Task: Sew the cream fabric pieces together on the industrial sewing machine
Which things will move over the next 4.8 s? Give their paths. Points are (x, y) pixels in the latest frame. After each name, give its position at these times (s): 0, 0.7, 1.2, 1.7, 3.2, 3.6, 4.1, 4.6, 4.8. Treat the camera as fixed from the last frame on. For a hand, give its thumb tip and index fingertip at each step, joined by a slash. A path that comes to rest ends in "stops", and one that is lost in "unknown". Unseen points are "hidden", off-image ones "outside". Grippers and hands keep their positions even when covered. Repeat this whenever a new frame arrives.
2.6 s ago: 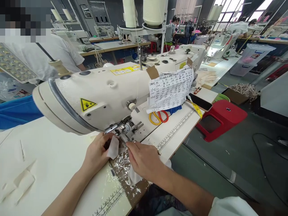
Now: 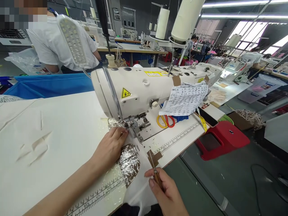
sheer white fabric piece: (142, 177) (135, 167) (130, 165) (121, 173) (125, 154) stops
wooden-handled awl: (156, 175) (147, 155) (140, 152) (124, 173) (134, 142) stops
left hand: (117, 139)/(129, 133) (121, 140)/(130, 137) (122, 139)/(128, 133) (126, 135)/(127, 135) (126, 131)/(125, 133) (126, 130)/(125, 132) (125, 132)/(125, 131) stops
right hand: (151, 175)/(145, 179) (145, 157)/(138, 156) (139, 153)/(133, 151) (124, 177)/(113, 169) (136, 145)/(132, 138) (137, 145)/(134, 139) (136, 145)/(133, 138) (136, 145)/(134, 141) (136, 146)/(134, 141)

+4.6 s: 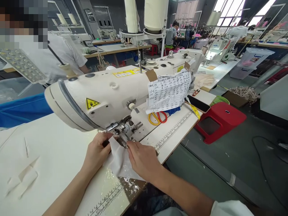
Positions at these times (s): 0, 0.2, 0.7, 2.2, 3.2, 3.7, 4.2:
sheer white fabric piece: (119, 160) (119, 160) (120, 163) (133, 163) (123, 161) (127, 157) (113, 142)
wooden-handled awl: (126, 145) (127, 145) (129, 147) (140, 166) (129, 155) (137, 157) (150, 155)
left hand: (115, 139)/(115, 139) (114, 139)/(115, 140) (112, 143)/(120, 140) (123, 160)/(126, 145) (112, 149)/(118, 139) (122, 155)/(124, 143) (122, 158)/(125, 144)
right hand: (130, 150)/(127, 146) (130, 150)/(128, 146) (134, 155)/(131, 149) (147, 171)/(138, 168) (135, 160)/(130, 156) (141, 162)/(135, 160) (148, 155)/(144, 156)

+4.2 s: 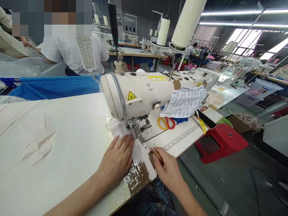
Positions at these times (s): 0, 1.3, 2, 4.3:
sheer white fabric piece: (125, 134) (116, 126) (115, 125) outside
wooden-handled awl: (157, 155) (147, 161) (132, 148) hidden
left hand: (131, 151)/(134, 140) (131, 146)/(132, 134) (124, 143)/(132, 135) unknown
right hand: (155, 154)/(150, 155) (144, 158)/(137, 153) (133, 152)/(129, 148) (57, 165)/(58, 169)

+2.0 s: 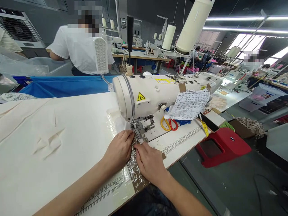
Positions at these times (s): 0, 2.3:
sheer white fabric piece: (121, 124) outside
right hand: (137, 151)/(134, 147) (70, 158)/(70, 163)

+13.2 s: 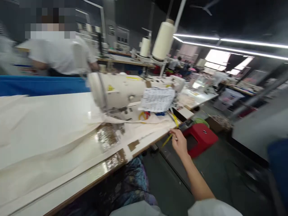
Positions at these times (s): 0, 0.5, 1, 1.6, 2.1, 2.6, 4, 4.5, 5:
wooden-handled awl: hidden hidden (167, 155) (194, 146) (130, 201) (107, 199) (71, 169) (82, 167) (81, 166)
yellow measuring tape: (175, 125) (174, 131) (172, 140) (175, 154) (143, 151) (118, 163) (48, 181) (135, 150) (149, 146)
right hand: (174, 133)/(169, 130) (169, 135)/(171, 134) (164, 150)/(164, 150) (181, 145)/(184, 151) (115, 199)/(116, 206) (95, 201)/(83, 201) (65, 172)/(68, 176) (84, 164)/(88, 164) (84, 165)/(86, 161)

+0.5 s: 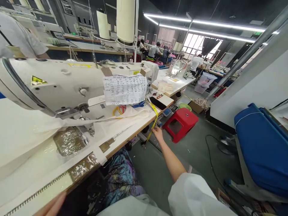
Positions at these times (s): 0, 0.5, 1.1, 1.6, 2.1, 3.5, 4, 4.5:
wooden-handled awl: hidden (151, 145) (169, 131) (94, 211) outside (4, 201) (28, 191) (27, 191)
yellow measuring tape: (155, 120) (154, 129) (151, 144) (109, 152) (69, 176) outside (99, 153) (121, 143)
right hand: (151, 125)/(153, 124) (147, 141)/(148, 140) (157, 133)/(161, 138) outside outside outside (30, 188)/(38, 185) (30, 189)/(34, 182)

